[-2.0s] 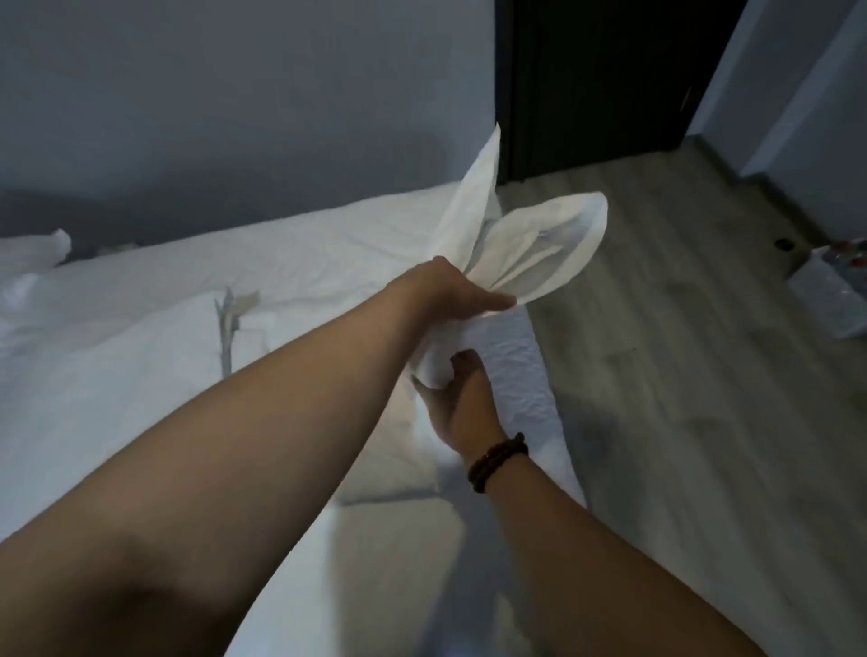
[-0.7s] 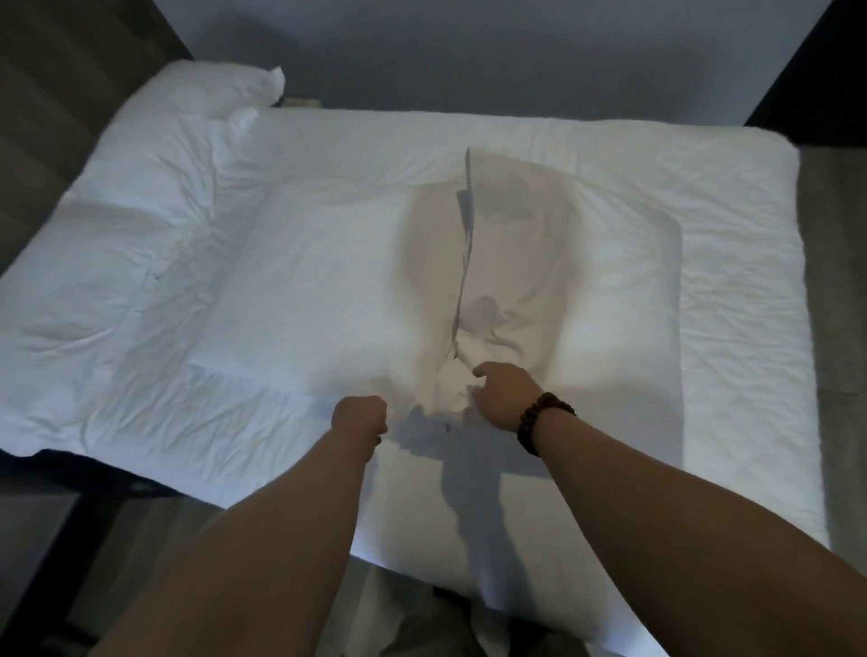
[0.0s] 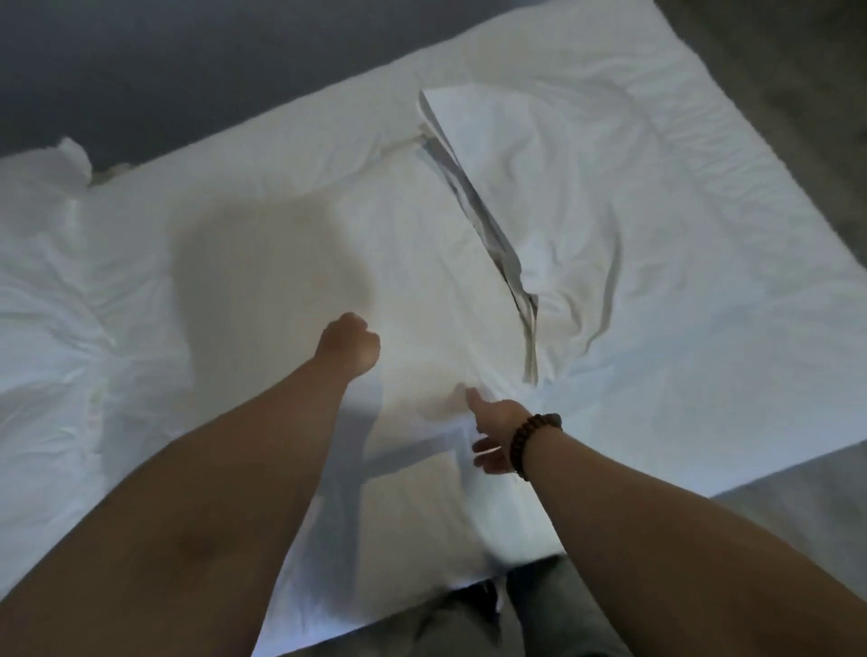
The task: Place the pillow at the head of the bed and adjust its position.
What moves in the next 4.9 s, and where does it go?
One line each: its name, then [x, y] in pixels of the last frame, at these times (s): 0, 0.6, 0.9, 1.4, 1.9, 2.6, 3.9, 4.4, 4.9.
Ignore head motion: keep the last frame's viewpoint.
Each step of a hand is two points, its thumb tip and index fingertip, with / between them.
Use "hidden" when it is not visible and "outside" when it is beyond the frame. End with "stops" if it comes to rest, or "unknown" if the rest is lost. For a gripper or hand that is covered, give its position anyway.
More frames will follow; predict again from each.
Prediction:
white pillow: [359, 305] [369, 331] [381, 321] [371, 339] [338, 359] [325, 365] [483, 218] stops
white pillowcase: [589, 217] [589, 217] [589, 217] [589, 217] [589, 217] [589, 217] [589, 217] [554, 241] [492, 278]
left hand: [367, 336]/[359, 330] [316, 202]/[303, 203] [337, 208]/[318, 209] [328, 234]/[310, 229] [297, 249]/[277, 246] [285, 241]/[287, 204] [478, 179]/[471, 222] [469, 230]/[469, 235] [371, 263]/[345, 250]
right hand: [466, 389]/[475, 434] [447, 380]/[430, 416] [442, 386]/[429, 419] [411, 412]/[386, 444] [378, 431]/[352, 462] [374, 407]/[424, 455] [525, 349]/[547, 377] [527, 356]/[515, 364] [418, 397]/[406, 419]

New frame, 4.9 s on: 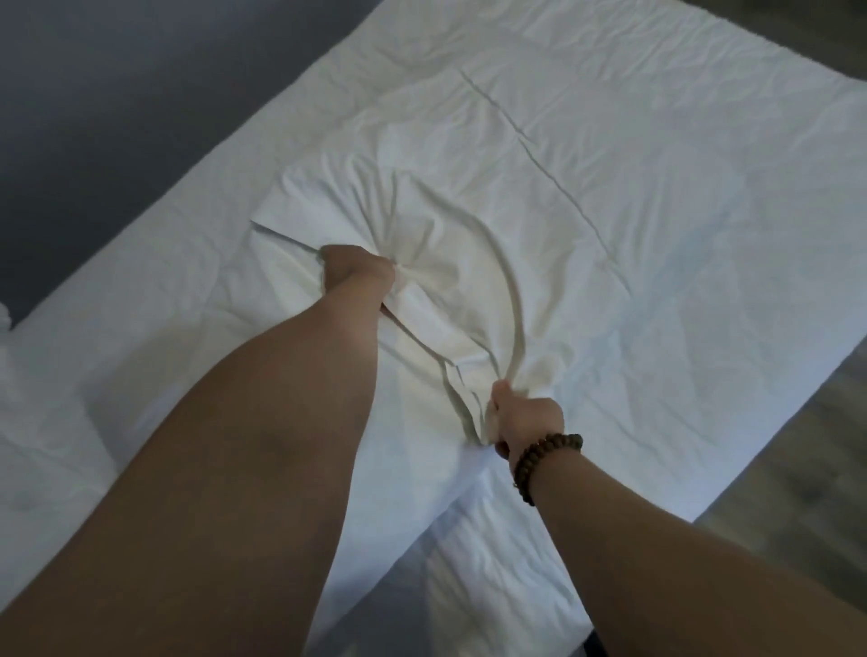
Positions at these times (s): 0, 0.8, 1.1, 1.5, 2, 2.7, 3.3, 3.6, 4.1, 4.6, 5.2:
white pillowcase: [501, 237] [537, 230] [517, 227] [457, 170] stops
left hand: [372, 263]/[336, 264] [334, 258]/[313, 229] [328, 229]/[291, 206] [612, 88]/[600, 58] [568, 134]/[554, 108] [579, 125]/[560, 102] [570, 126]/[554, 101] [563, 99]/[534, 76] [500, 68]/[469, 65] [570, 95]/[540, 74] [564, 92]/[531, 73]
right hand: [498, 384]/[493, 416] [505, 416]/[511, 430] [529, 414]/[556, 417] [649, 98]/[662, 74] [599, 165]/[611, 132] [646, 173]/[670, 146] [593, 127]/[600, 104] [595, 142]/[604, 114] [586, 144]/[593, 121] [587, 142]/[593, 120] [647, 166]/[655, 149]

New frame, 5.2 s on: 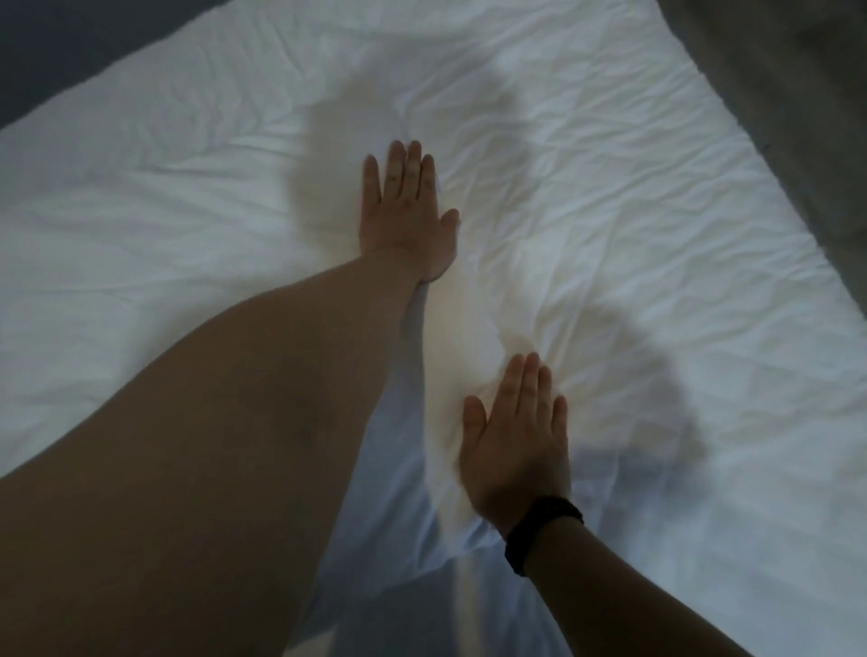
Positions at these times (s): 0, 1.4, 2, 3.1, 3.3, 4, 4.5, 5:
white pillow: [176, 298] [176, 298] [176, 298] [176, 298] [176, 298] [176, 298] [176, 298] [112, 444]
white pillowcase: [318, 257] [318, 257] [318, 257] [318, 257] [318, 257] [318, 257] [318, 257] [274, 360]
left hand: [452, 209]/[422, 157] [469, 210]/[442, 170] [457, 233]/[429, 181] [411, 141]/[380, 106] [412, 147]/[379, 108] [416, 158]/[382, 113] [338, 354]/[304, 298] [63, 520]/[8, 524]
right hand: [475, 400]/[525, 362] [441, 319]/[481, 282] [486, 422]/[534, 378] [392, 262]/[430, 222] [411, 318]/[454, 270] [469, 434]/[512, 381] [465, 419]/[512, 374] [410, 344]/[474, 362]

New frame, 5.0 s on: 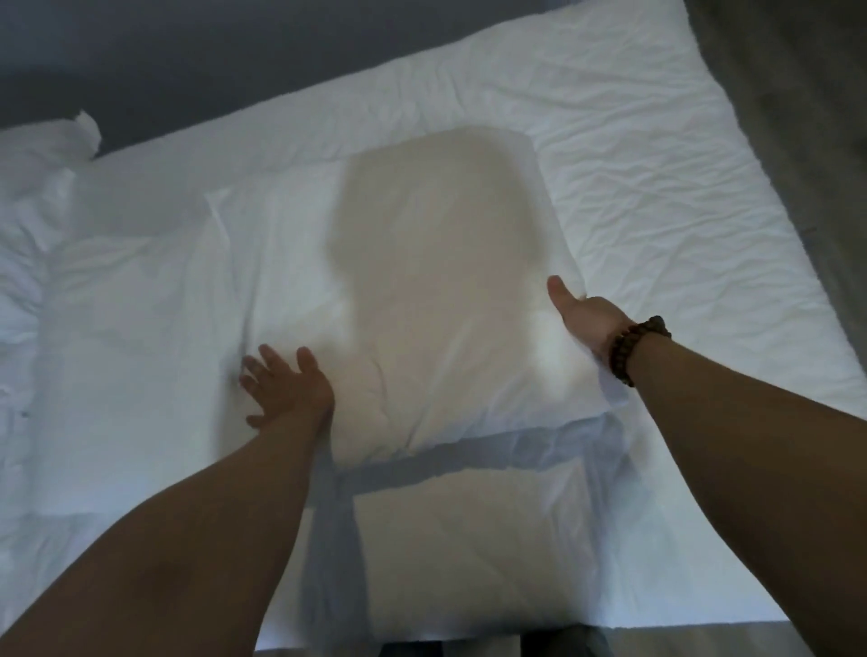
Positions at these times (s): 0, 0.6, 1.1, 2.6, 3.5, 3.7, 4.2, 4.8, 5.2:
white pillow: [325, 318] [280, 318] [367, 301] [430, 332] [425, 355] stops
white pillowcase: [413, 298] [340, 280] [439, 274] [430, 332] [425, 355] stops
left hand: [302, 351]/[262, 349] [241, 361]/[237, 369] [347, 333]/[347, 349] [294, 378]/[217, 320] [272, 427]/[221, 421] [280, 428]/[231, 435] [310, 435]/[279, 453] [306, 425]/[288, 448] [302, 255]/[268, 233]
right hand: [552, 276]/[573, 309] [364, 265]/[402, 312] [561, 183]/[557, 250] [213, 631]/[214, 593] [327, 301]/[346, 238] [220, 233]/[238, 165] [293, 289]/[304, 246] [286, 291]/[301, 249] [364, 203]/[393, 162]

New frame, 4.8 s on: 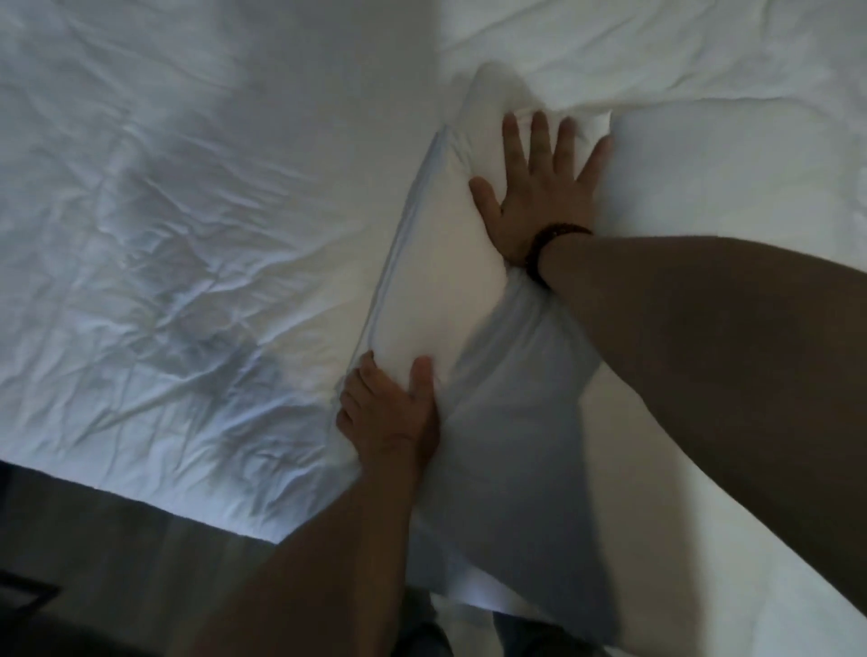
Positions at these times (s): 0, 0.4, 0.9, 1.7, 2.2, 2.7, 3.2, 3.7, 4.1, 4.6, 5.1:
left hand: [423, 363]/[368, 363] [583, 163]/[546, 95] [544, 192]/[512, 140] [596, 49]/[507, 44] [534, 110]/[457, 139] [545, 108]/[454, 115] [492, 377]/[407, 337] [482, 385]/[411, 346] [420, 424]/[356, 415] [419, 410]/[347, 400] [562, 285]/[461, 261]
right hand: [479, 180]/[516, 126] [760, 156]/[820, 112] [767, 254]/[821, 248] outside [775, 175]/[774, 229] [820, 183]/[839, 229] [789, 429]/[808, 447] [744, 432]/[772, 444] [729, 527]/[728, 553] [769, 538]/[748, 552] outside

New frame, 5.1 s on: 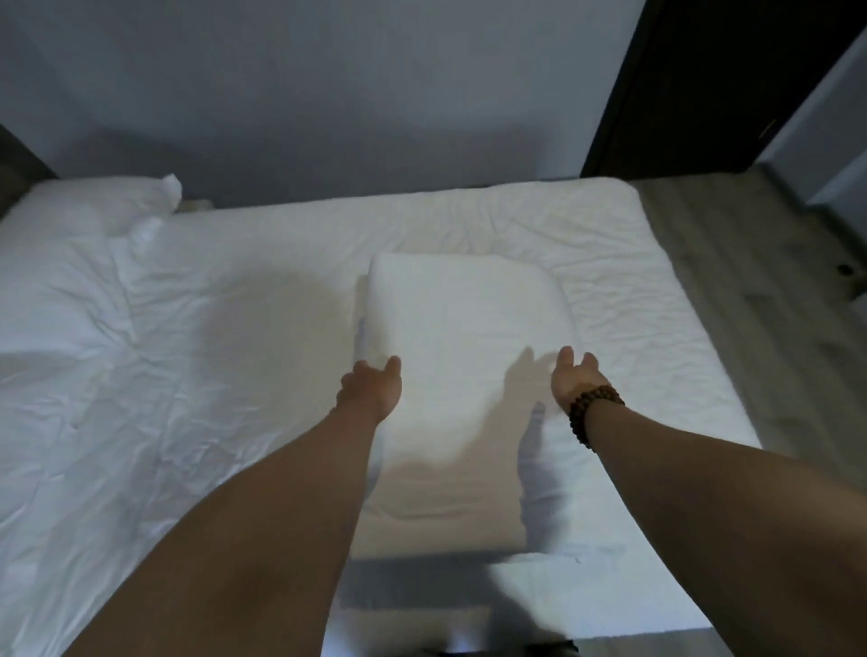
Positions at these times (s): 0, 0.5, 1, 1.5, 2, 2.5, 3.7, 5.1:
white pillow: [467, 393] [467, 393] [467, 393] [475, 397] [478, 405] [415, 417] [166, 409] [51, 407]
white pillowcase: [467, 393] [467, 393] [467, 393] [475, 397] [478, 405] [415, 417] [166, 409] [51, 407]
left hand: [393, 359]/[363, 371] [396, 350]/[389, 366] [389, 359]/[372, 388] [378, 357]/[355, 400] [384, 370]/[352, 407] [277, 378]/[263, 437] [75, 395]/[38, 398] outside
right hand: [574, 347]/[594, 354] [626, 355]/[648, 365] [612, 372]/[636, 389] [570, 346]/[588, 383] [564, 350]/[582, 385] [518, 335]/[538, 392] [228, 368]/[285, 383] outside

